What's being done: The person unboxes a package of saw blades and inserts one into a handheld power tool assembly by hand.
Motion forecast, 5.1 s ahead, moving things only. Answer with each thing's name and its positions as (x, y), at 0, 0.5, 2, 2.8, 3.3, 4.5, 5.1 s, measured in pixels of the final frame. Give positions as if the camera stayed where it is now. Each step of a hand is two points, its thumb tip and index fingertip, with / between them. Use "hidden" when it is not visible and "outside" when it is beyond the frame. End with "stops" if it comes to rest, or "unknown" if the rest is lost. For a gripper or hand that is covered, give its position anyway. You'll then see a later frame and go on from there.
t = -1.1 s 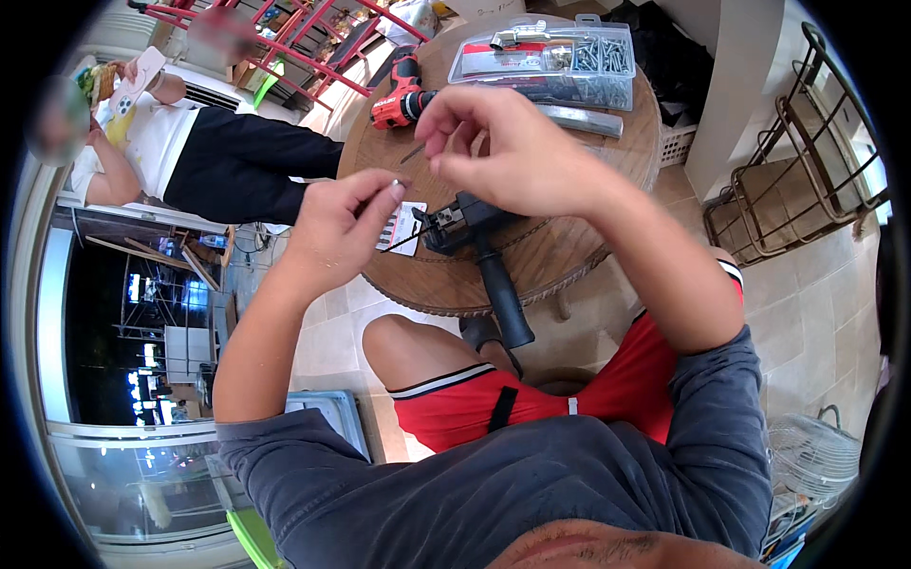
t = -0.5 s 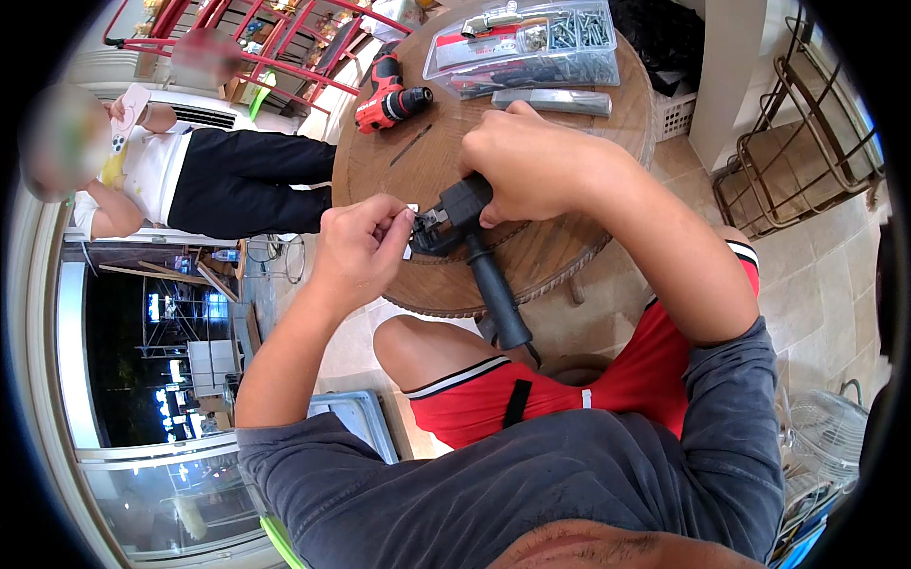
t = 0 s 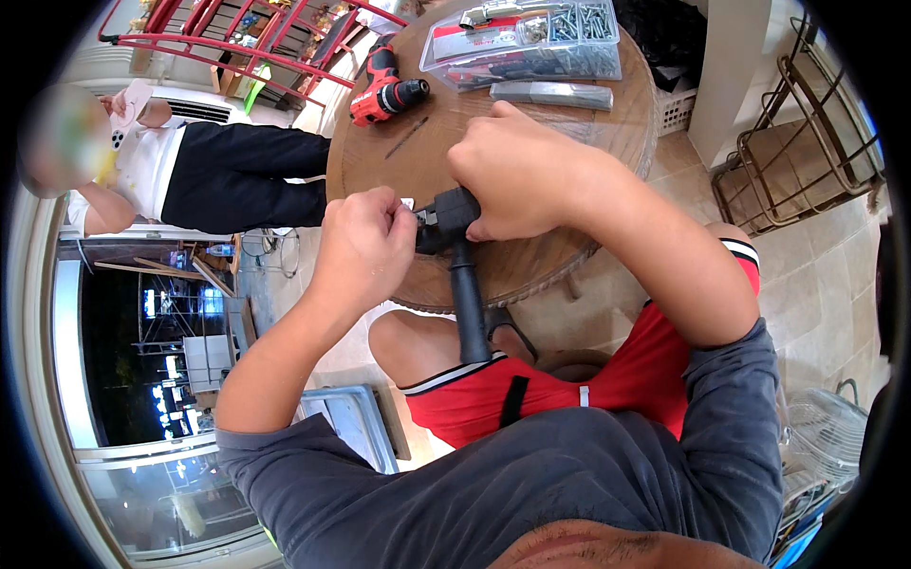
black reciprocating saw attachment with side handle: (454, 218) (444, 231) (437, 222) (428, 230) (416, 228) (416, 224) (412, 219)
left hand: (402, 207)/(395, 221) (399, 213)/(391, 223) (388, 211)/(382, 212) (397, 225)/(392, 239) (397, 232)/(392, 248) (395, 241)/(389, 236) (388, 208)/(374, 209)
right hand: (485, 225)/(486, 193) (473, 251)/(477, 215) (475, 248)/(480, 223) (465, 260)/(469, 232) (442, 276)/(447, 268) (451, 269)/(453, 258) (451, 248)/(455, 236)

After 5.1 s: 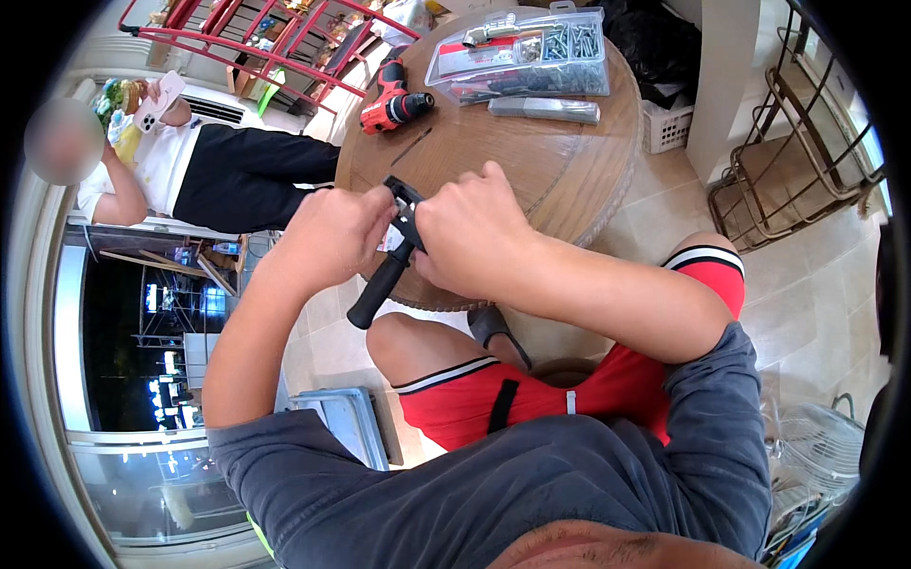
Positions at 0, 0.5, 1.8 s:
black reciprocating saw attachment with side handle: (411, 222) (433, 165) (514, 166)
left hand: (390, 212)/(377, 212) (324, 137)/(325, 148) (382, 105)/(409, 86)
right hand: (446, 251)/(450, 240) (445, 198)/(486, 188) (534, 188)/(563, 160)

